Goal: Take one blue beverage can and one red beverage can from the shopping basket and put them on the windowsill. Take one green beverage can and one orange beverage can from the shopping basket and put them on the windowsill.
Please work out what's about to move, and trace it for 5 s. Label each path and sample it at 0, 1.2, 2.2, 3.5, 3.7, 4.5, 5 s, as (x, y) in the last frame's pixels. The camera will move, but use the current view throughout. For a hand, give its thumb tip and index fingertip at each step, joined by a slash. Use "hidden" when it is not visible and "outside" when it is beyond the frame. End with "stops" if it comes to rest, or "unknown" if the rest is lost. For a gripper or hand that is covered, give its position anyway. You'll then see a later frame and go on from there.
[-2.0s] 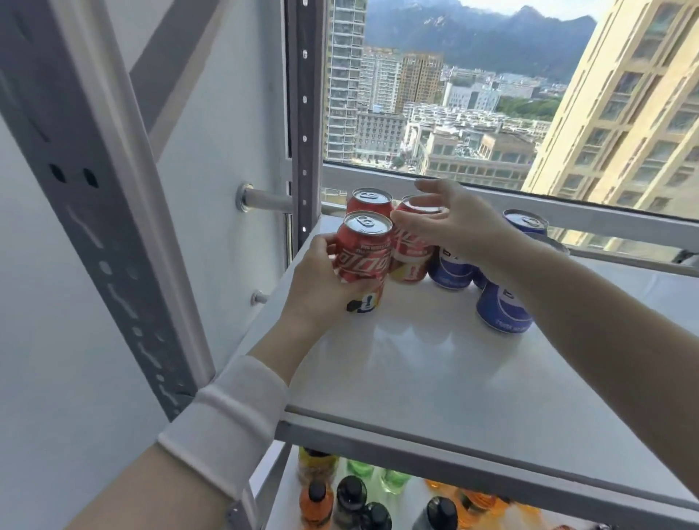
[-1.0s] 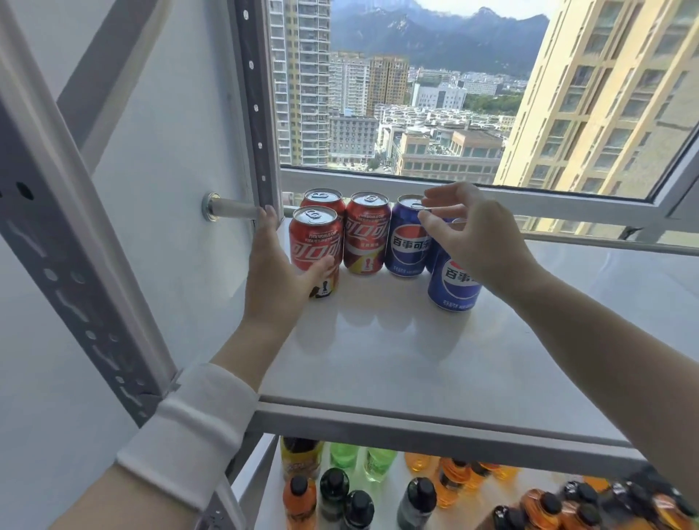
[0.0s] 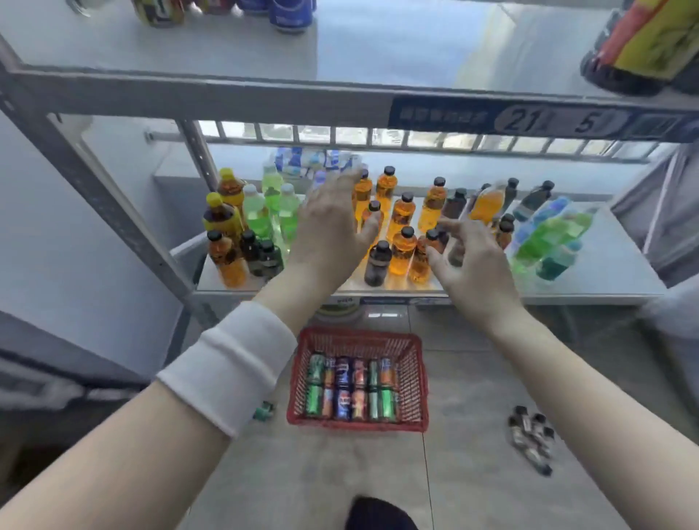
green Sprite can: (388, 403) (388, 403) (375, 396) (337, 52) outside outside outside
orange Fanta can: (386, 372) (386, 372) (393, 360) (442, 69) (447, 2) outside outside
left hand: (376, 210)/(358, 164) (391, 405)/(380, 398) (383, 396)/(369, 379) (349, 54)/(345, 45) (376, 5)/outside (370, 5)/outside outside
right hand: (426, 246)/(435, 221) (401, 371)/(408, 370) (383, 356)/(392, 357) (449, 72)/(437, 77) (448, 4)/(445, 6) (421, 10)/outside outside

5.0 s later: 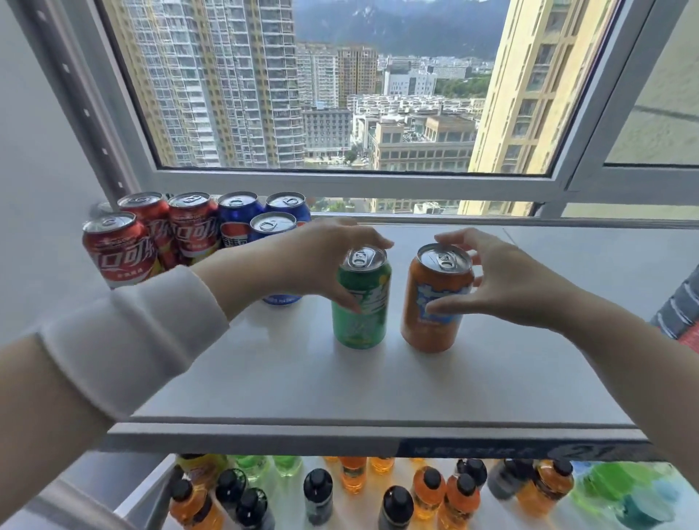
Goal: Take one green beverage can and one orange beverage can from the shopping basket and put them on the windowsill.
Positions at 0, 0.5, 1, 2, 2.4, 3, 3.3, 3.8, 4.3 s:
green Sprite can: (362, 297) (339, 229) (335, 237) (333, 238) (332, 239) (334, 238) (336, 244) stops
orange Fanta can: (437, 297) (433, 274) (399, 239) (432, 235) (444, 237) stops
left hand: (362, 307)/(394, 241) (338, 232)/(357, 187) (336, 237)/(354, 197) (343, 234)/(346, 195) (343, 235)/(345, 195) (345, 235)/(346, 187) (375, 222)/(362, 164) (379, 410)/(361, 316) outside
right hand: (425, 307)/(429, 234) (423, 274)/(420, 223) (388, 240)/(390, 195) (423, 236)/(424, 194) (437, 237)/(438, 196) (435, 235)/(448, 188) (442, 225)/(472, 163) (430, 409)/(462, 305) outside

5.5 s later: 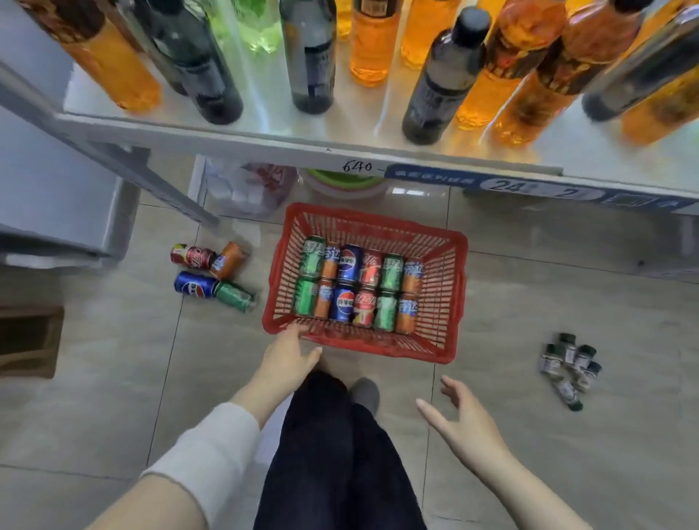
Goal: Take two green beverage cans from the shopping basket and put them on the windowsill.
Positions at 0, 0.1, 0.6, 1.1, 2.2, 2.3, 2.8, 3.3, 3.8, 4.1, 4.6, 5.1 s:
green Sprite can: (305, 297) (305, 297) (309, 284) (311, 286) (322, 311) (326, 321) hidden hidden hidden hidden hidden hidden
green Sprite can: (312, 257) (312, 257) (312, 255) (312, 255) (377, 299) (387, 303) hidden hidden hidden hidden hidden hidden
left hand: (318, 346)/(307, 326) (321, 324)/(311, 315) (324, 293)/(295, 280) (311, 290)/(298, 276) (339, 317)/(321, 293) (340, 329)/(321, 300) unknown
right hand: (412, 401)/(438, 371) (379, 340)/(400, 323) (305, 249)/(319, 258) (300, 247)/(330, 245) (365, 296)/(381, 284) (373, 302)/(390, 285) unknown

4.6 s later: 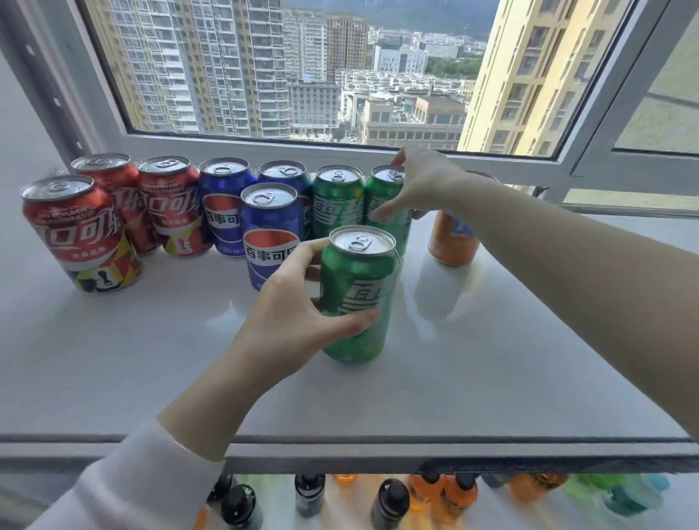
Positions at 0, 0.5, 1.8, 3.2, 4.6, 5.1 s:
orange Fanta can: (457, 229) (457, 229) (457, 229) (435, 216) (425, 207) (425, 207)
green Sprite can: (358, 294) (360, 290) (345, 254) (334, 246) (329, 243) (329, 243)
left hand: (383, 318)/(355, 247) (384, 314)/(353, 244) (354, 202)/(352, 154) (352, 243)/(355, 184) outside outside
right hand: (367, 218)/(391, 169) (362, 185)/(389, 133) (360, 248)/(379, 189) (431, 208)/(456, 171) outside outside

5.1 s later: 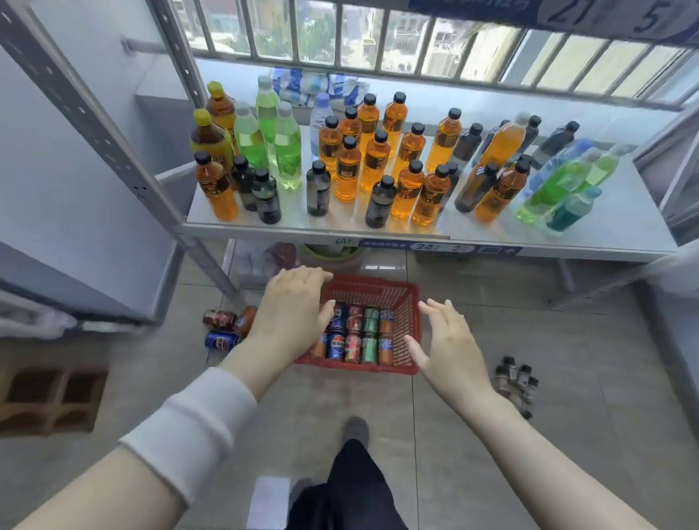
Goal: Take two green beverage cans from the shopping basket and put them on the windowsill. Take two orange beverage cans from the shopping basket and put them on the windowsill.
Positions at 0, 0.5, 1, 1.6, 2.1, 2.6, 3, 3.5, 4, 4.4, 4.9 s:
orange Fanta can: (320, 345) (320, 345) (320, 345) (321, 346) (322, 324) (321, 254) (411, 61) outside outside outside outside
orange Fanta can: (320, 313) (320, 313) (320, 313) (317, 314) (338, 296) (382, 246) (495, 88) outside outside outside outside
left hand: (335, 296)/(331, 269) (320, 349)/(313, 339) (320, 336)/(315, 335) (330, 341)/(315, 331) (330, 333)/(315, 316) (341, 262)/(318, 234) (438, 86)/(407, 42) outside outside outside outside
right hand: (406, 333)/(421, 297) (368, 331)/(384, 320) (317, 309)/(324, 315) (306, 309)/(320, 302) (326, 292)/(345, 282) (366, 246)/(389, 225) (483, 82)/(502, 49) outside outside outside outside

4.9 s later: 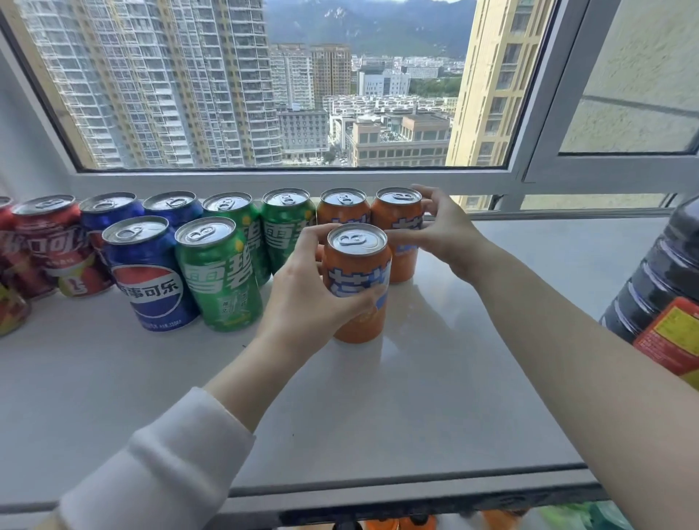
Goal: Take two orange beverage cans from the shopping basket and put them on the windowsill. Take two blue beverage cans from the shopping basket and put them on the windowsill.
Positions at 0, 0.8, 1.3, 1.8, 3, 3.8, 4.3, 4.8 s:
orange Fanta can: (357, 283) (425, 269) (417, 266) (415, 266) outside hidden hidden hidden
orange Fanta can: (398, 233) (394, 211) (394, 211) (394, 211) hidden hidden hidden hidden
left hand: (382, 291)/(351, 230) (447, 292)/(402, 222) (398, 290)/(385, 254) (387, 284)/(382, 252) outside outside outside outside
right hand: (382, 233)/(409, 188) (427, 264)/(441, 224) (414, 269)/(438, 232) (411, 266)/(437, 228) outside outside outside outside

